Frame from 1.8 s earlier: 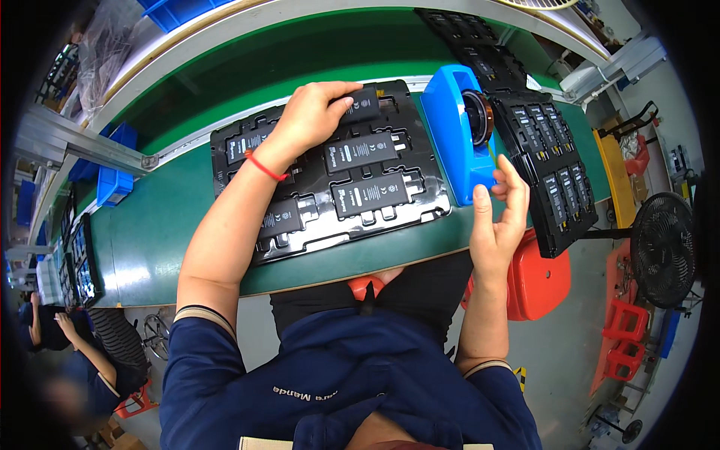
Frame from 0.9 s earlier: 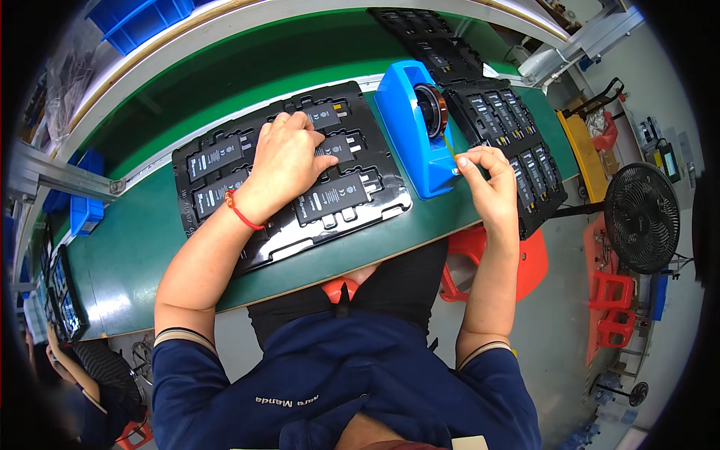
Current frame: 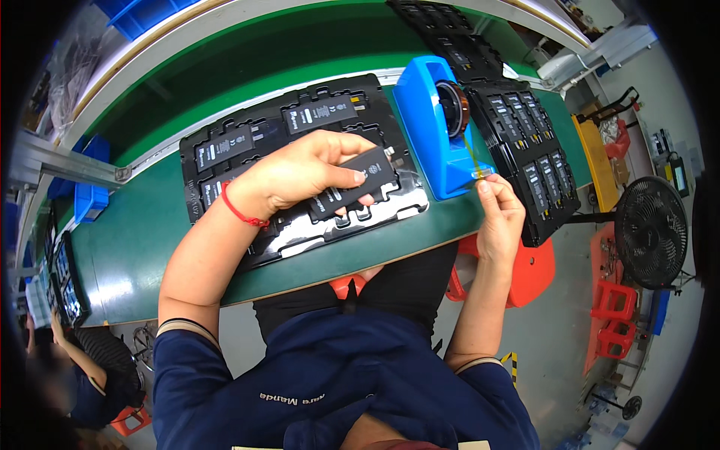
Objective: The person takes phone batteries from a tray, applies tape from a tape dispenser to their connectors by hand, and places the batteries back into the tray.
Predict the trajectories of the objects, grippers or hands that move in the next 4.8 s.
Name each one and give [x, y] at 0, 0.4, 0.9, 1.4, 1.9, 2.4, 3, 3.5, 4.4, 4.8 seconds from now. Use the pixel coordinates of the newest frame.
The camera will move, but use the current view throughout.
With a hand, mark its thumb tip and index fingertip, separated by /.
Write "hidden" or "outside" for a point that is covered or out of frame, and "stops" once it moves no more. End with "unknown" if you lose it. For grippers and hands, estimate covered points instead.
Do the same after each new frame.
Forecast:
black phone battery: [351, 182] [355, 206] [359, 217] [356, 218] [355, 209] [362, 198] [367, 194] [398, 182] [397, 149] [384, 131]
piece of amber tape: hidden [469, 186] [409, 200] [406, 202] [408, 190] [410, 178] [411, 175] hidden hidden hidden
left hand: [369, 180]/[388, 165] [366, 213]/[398, 196] [372, 223]/[404, 207] [367, 225]/[401, 207] [367, 218]/[400, 201] [372, 205]/[401, 188] [379, 198]/[396, 188] [394, 193]/[401, 177] [395, 164]/[403, 148] [378, 141]/[377, 125]
right hand: [480, 184]/[478, 185] [475, 195]/[475, 196] [417, 203]/[422, 197] [414, 204]/[421, 202] [423, 192]/[438, 190] [418, 189]/[423, 185] [411, 183]/[418, 182] [428, 167]/[430, 170] [427, 141]/[423, 140] [437, 139]/[433, 106]

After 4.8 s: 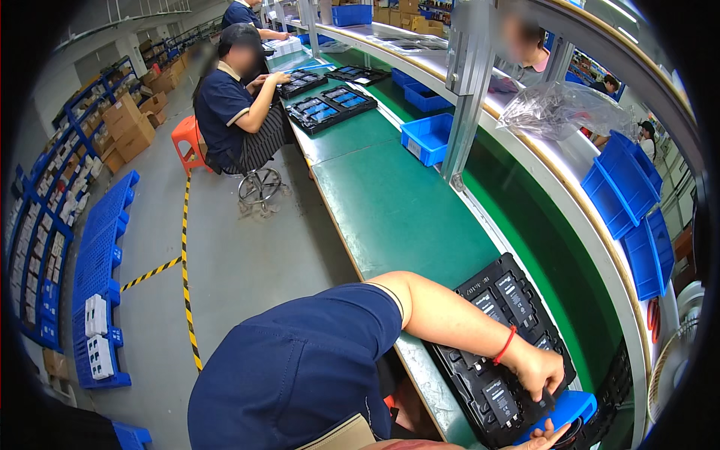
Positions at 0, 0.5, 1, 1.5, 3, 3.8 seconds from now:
black phone battery: [540, 403] [532, 390] [523, 377] [522, 378] [530, 377] [530, 377]
left hand: [531, 401]/[541, 395] [528, 396]/[537, 390] [519, 385]/[538, 378] [514, 385]/[531, 374] [493, 412]/[508, 404] [500, 414]/[511, 413]
right hand: [547, 437]/[565, 423] [524, 449]/[534, 439] outside/[513, 446] outside outside outside

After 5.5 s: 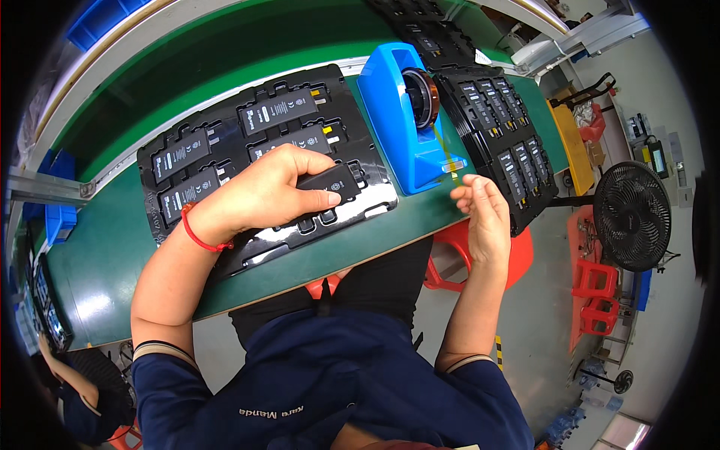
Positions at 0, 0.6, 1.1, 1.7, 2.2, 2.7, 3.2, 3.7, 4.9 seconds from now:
black phone battery: [321, 189] [330, 169] [356, 149] [382, 129] [382, 128] [383, 130] [368, 121] [329, 226] [325, 233]
piece of amber tape: hidden hidden hidden hidden hidden hidden [470, 186] [394, 211] [366, 211]
left hand: [338, 203]/[340, 196] [347, 176]/[353, 160] [380, 136]/[385, 135] [378, 129]/[374, 127] [368, 123]/[384, 123] [374, 126]/[384, 124] [373, 129]/[373, 124] [346, 227]/[367, 212] [341, 239]/[368, 223]
right hand: [471, 180]/[463, 177] [453, 181]/[446, 187] [453, 181]/[449, 191] [454, 181]/[450, 188] [444, 178]/[442, 183] [442, 174]/[442, 178] [474, 190]/[472, 195] [405, 208]/[414, 205] [376, 208]/[385, 207]

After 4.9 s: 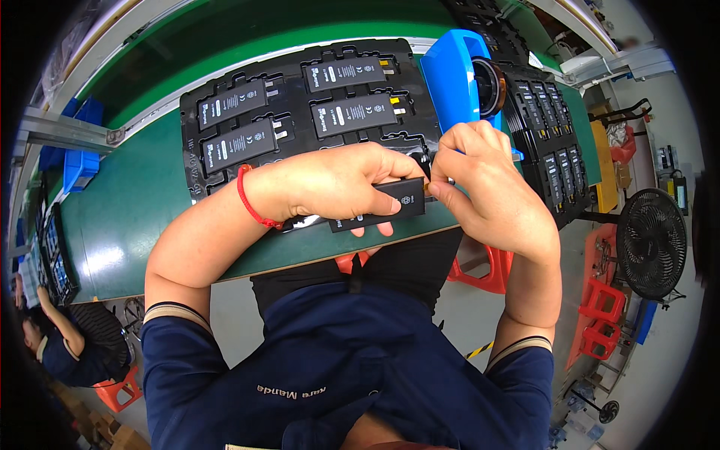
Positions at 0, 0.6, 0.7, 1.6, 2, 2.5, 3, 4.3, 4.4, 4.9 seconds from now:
black phone battery: [378, 204] [379, 198] [379, 198] [395, 179] [393, 181] [398, 194] [390, 152] [385, 159] stops
piece of amber tape: [428, 186] hidden hidden [430, 162] [429, 165] [419, 151] [410, 139] [408, 146] stops
left hand: [398, 210]/[425, 199] [400, 206]/[427, 192] [399, 204]/[426, 190] [401, 187]/[426, 174] [399, 191]/[419, 178] [400, 207]/[419, 188] [380, 154]/[391, 128] [365, 175]/[386, 145] [370, 184]/[387, 156] [431, 100]/[488, 95]
right hand: [438, 185]/[447, 185] [434, 181]/[447, 180] [437, 179]/[452, 180] [432, 170]/[440, 165] [426, 174]/[434, 171] [429, 189]/[437, 183] [517, 157]/[524, 150] [511, 140]/[513, 135] [511, 141]/[514, 136] [499, 124]/[497, 122]

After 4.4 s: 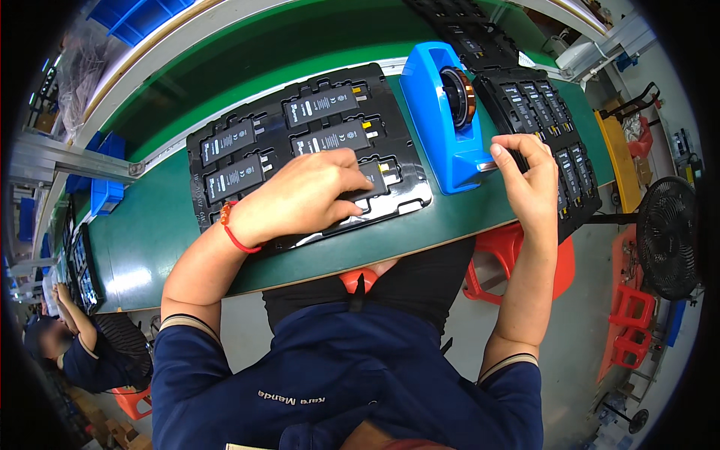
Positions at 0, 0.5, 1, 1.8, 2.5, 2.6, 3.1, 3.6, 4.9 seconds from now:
black phone battery: [227, 141] [227, 141] [227, 141] [227, 141] [227, 141] [227, 141] [227, 141] [227, 141] [221, 120]
left hand: [352, 207]/[367, 179] [404, 119]/[458, 104] [428, 96]/[463, 73] [436, 105]/[464, 76] [435, 121]/[470, 110] [436, 126]/[467, 119] [437, 135]/[463, 133] [382, 96]/[414, 88] [234, 129]/[235, 113]
right hand: [496, 149]/[499, 143] [483, 133]/[483, 131] [481, 136]/[488, 125] [475, 131]/[480, 132] [497, 160]/[497, 169] [499, 171]/[499, 180] [503, 187]/[499, 197] [491, 174]/[488, 178] [499, 188]/[499, 193]

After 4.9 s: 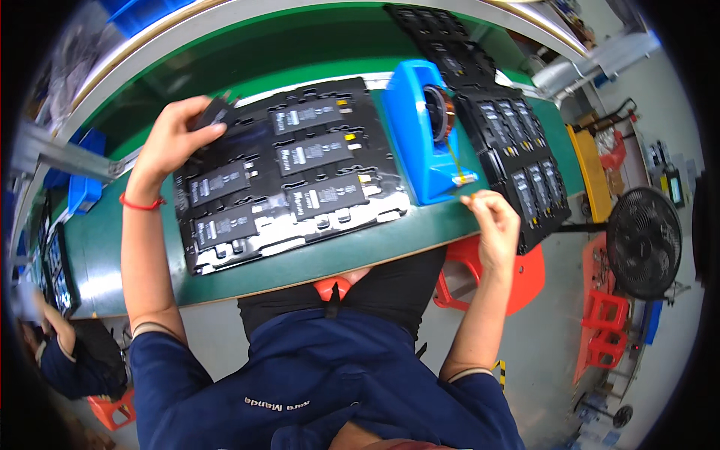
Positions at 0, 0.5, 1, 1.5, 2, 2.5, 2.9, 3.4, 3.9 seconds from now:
black phone battery: [212, 120] [334, 229] [334, 239] [334, 238] [334, 236] [323, 232] [330, 240] stops
piece of amber tape: [461, 198] [398, 214] [391, 218] [385, 221] [382, 216] [402, 215] [381, 223] [379, 226] hidden
left hand: [224, 131]/[225, 115] [352, 241]/[383, 222] [348, 254]/[385, 236] [349, 253]/[387, 236] [349, 249]/[387, 227] [343, 244]/[378, 229] [346, 253]/[380, 240] stops
right hand: [474, 201]/[474, 206] [408, 214]/[417, 210] unknown

